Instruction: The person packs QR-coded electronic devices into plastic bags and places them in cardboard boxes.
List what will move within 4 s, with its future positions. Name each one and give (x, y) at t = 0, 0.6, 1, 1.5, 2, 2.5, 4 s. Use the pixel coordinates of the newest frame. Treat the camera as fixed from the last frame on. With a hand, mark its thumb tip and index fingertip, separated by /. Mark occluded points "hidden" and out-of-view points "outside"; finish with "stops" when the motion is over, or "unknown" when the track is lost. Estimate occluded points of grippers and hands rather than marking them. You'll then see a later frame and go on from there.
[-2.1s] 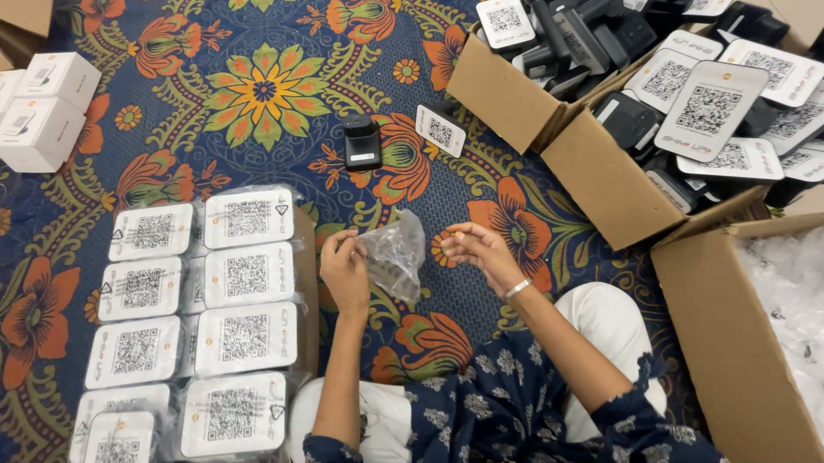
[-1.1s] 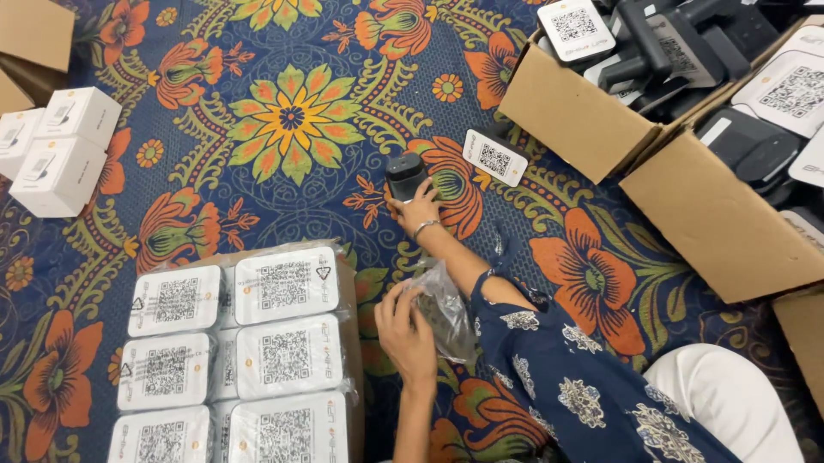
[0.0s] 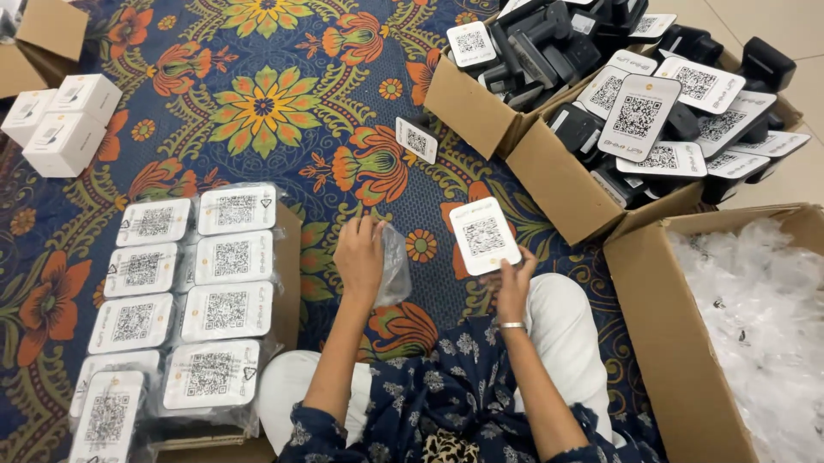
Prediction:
black QR-code device with white face: (483, 237) (484, 243) (476, 246) (433, 243) (456, 260) (447, 262) (431, 295)
clear plastic bag: (391, 265) (450, 290) (431, 222) (428, 239) (461, 258) (465, 257) (438, 275)
left hand: (381, 223)/(373, 227) (441, 199)/(433, 204) (460, 227)/(453, 225) (482, 272)/(499, 256) (452, 225)/(442, 201) (399, 234)/(419, 239) (401, 241)/(400, 239)
right hand: (505, 260)/(515, 248) (534, 231)/(515, 216) (512, 242)/(498, 234) (464, 264)/(465, 261) (477, 249)/(472, 241) (488, 245)/(477, 240) (483, 241)/(481, 238)

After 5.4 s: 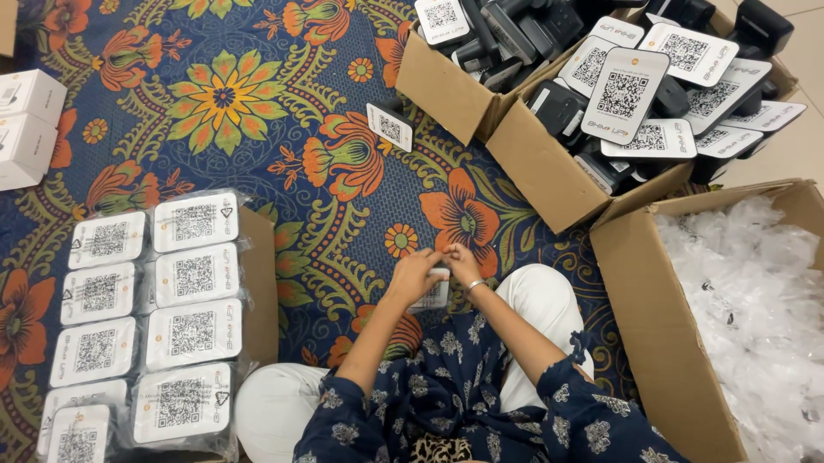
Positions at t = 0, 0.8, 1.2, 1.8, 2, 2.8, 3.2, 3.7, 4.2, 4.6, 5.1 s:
black QR-code device with white face: (431, 291) (362, 264) (249, 304) (178, 418) (188, 413) (21, 310) stops
clear plastic bag: (431, 287) (363, 268) (250, 306) (180, 420) (190, 415) (22, 312) stops
cardboard box full of bagged devices: (157, 324) (157, 324) (157, 324) (157, 324) (157, 324) (138, 327) (149, 318) (145, 321) (113, 289) (65, 251) (45, 233)
left hand: (447, 278)/(442, 258) (322, 238)/(331, 250) (179, 296)/(197, 300) (130, 399)/(125, 392) (130, 401)/(122, 391) (233, 339)/(181, 312) (240, 360)/(195, 306) (231, 357)/(194, 300) (198, 313)/(166, 260) (148, 276)/(120, 217) (122, 258)/(104, 197)
right hand: (440, 258)/(442, 253) (383, 317)/(358, 252) (238, 392)/(198, 348) outside outside (253, 334)/(255, 305) (258, 343)/(256, 294) (253, 329)/(248, 321) (206, 298)/(208, 285) (166, 260)/(163, 253) (135, 242)/(168, 208)

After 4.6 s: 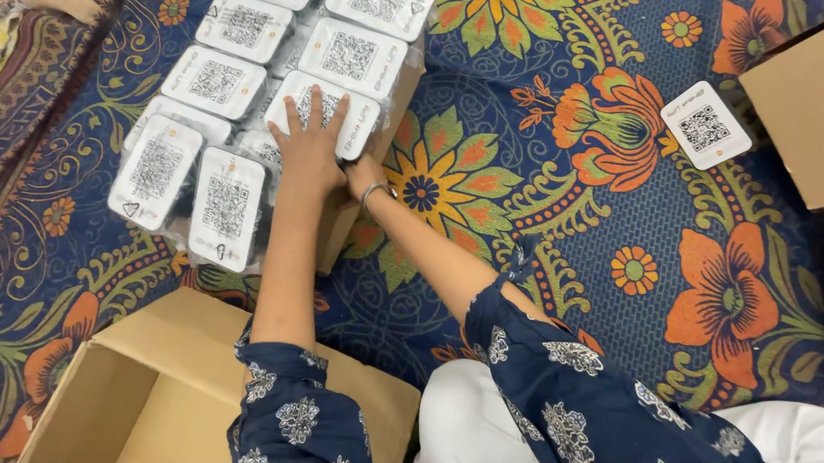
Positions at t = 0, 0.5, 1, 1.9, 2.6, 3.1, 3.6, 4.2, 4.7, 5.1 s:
cardboard box full of bagged devices: (281, 109) (271, 81) (278, 95) stops
empty open cardboard box: (193, 405) (193, 405) (193, 405) (138, 396) (485, 120) (494, 141) (464, 174) (490, 204) stops
left hand: (339, 178)/(348, 97) (320, 142)/(337, 64) (311, 157)/(303, 108) (256, 347)/(189, 329) (586, 218)/(612, 162) (585, 211)/(558, 213) (551, 231)/(532, 251) outside outside outside
right hand: (348, 162)/(344, 152) (332, 129)/(374, 105) (347, 238)/(364, 225) (315, 418)/(307, 366) (525, 238)/(527, 232) (538, 189)/(556, 195) (513, 217)/(531, 215) outside outside outside

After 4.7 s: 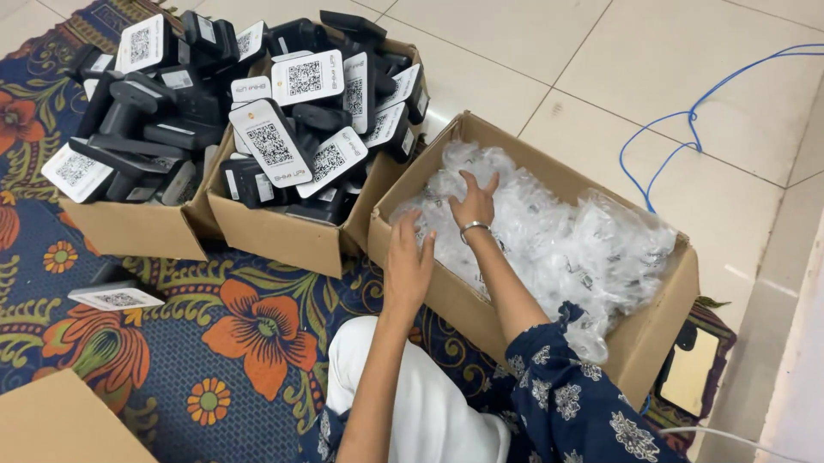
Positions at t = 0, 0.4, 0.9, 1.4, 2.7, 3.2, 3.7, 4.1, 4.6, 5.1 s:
clear plastic bag: hidden (467, 171) (407, 189) (257, 381) (229, 418) (232, 430) (230, 422) outside outside outside
left hand: (432, 233)/(418, 210) (432, 234)/(418, 212) (373, 273)/(358, 248) (219, 404)/(196, 376) (168, 456)/(201, 441) (155, 456)/(178, 430) (177, 455)/(188, 446) outside outside outside
right hand: (450, 197)/(462, 173) (469, 194)/(481, 169) (407, 196)/(400, 189) (269, 345)/(259, 334) (267, 374)/(268, 344) (256, 378)/(271, 376) (280, 361)/(285, 365) outside outside outside

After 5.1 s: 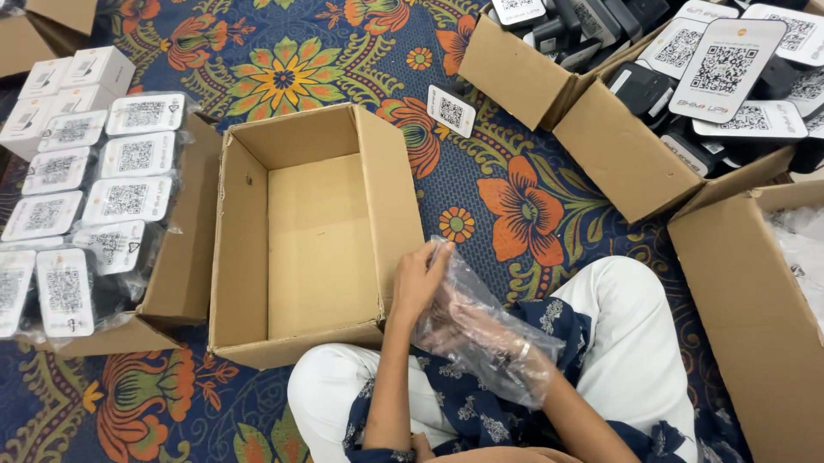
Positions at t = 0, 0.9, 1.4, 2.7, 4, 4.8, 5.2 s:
black QR-code device with white face: (451, 111) (451, 111) (451, 111) (486, 138) (523, 259) (500, 240) (476, 266)
clear plastic bag: (483, 322) (452, 252) (461, 233) (463, 236) (452, 224) (512, 234) (493, 255)
left hand: (447, 245)/(441, 258) (392, 234)/(359, 225) (473, 264)/(473, 258) (432, 246)/(447, 218) (463, 241)/(493, 196) (554, 307)/(577, 274) (528, 292)/(542, 237)
right hand: (457, 316)/(444, 292) (517, 270)/(493, 248) (488, 295)/(501, 244) (504, 158)/(507, 155) (556, 266)/(540, 261) (532, 281)/(529, 263) (488, 266)/(493, 249)

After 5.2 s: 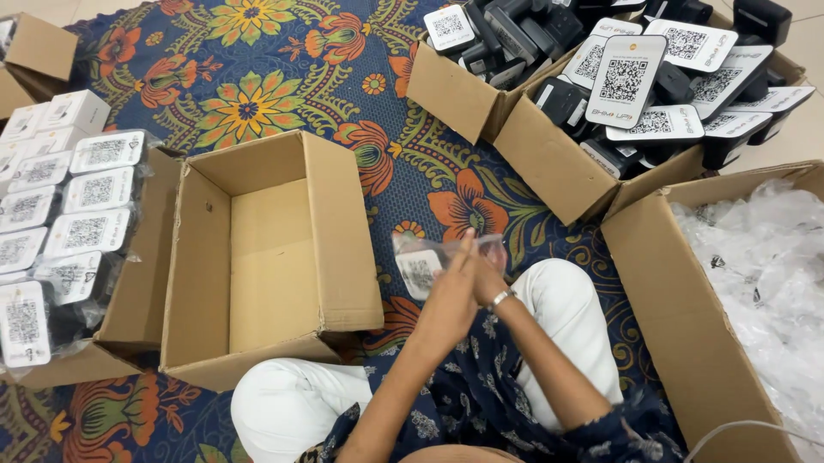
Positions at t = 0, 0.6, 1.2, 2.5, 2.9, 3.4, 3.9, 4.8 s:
black QR-code device with white face: (421, 273) (416, 290) (421, 280) (428, 295) (432, 290) (431, 280) (329, 220) (316, 217)
clear plastic bag: (442, 262) (417, 273) (423, 260) (431, 290) (435, 288) (435, 285) (340, 221) (330, 217)
empty open cardboard box: (268, 257) (268, 257) (268, 257) (268, 257) (268, 257) (268, 257) (268, 257) (318, 248)
left hand: (464, 293)/(471, 241) (382, 263)/(390, 249) (380, 251)/(379, 243) (422, 266)/(420, 264) (440, 274)/(433, 259) (420, 265)/(414, 259) (300, 249)/(312, 235) (300, 252)/(306, 239)
right hand: (445, 275)/(451, 259) (417, 264)/(412, 260) (465, 230)/(466, 226) (430, 266)/(432, 263) (434, 260)/(435, 258) (457, 265)/(455, 274) (380, 291)/(396, 276) (418, 190)/(402, 178)

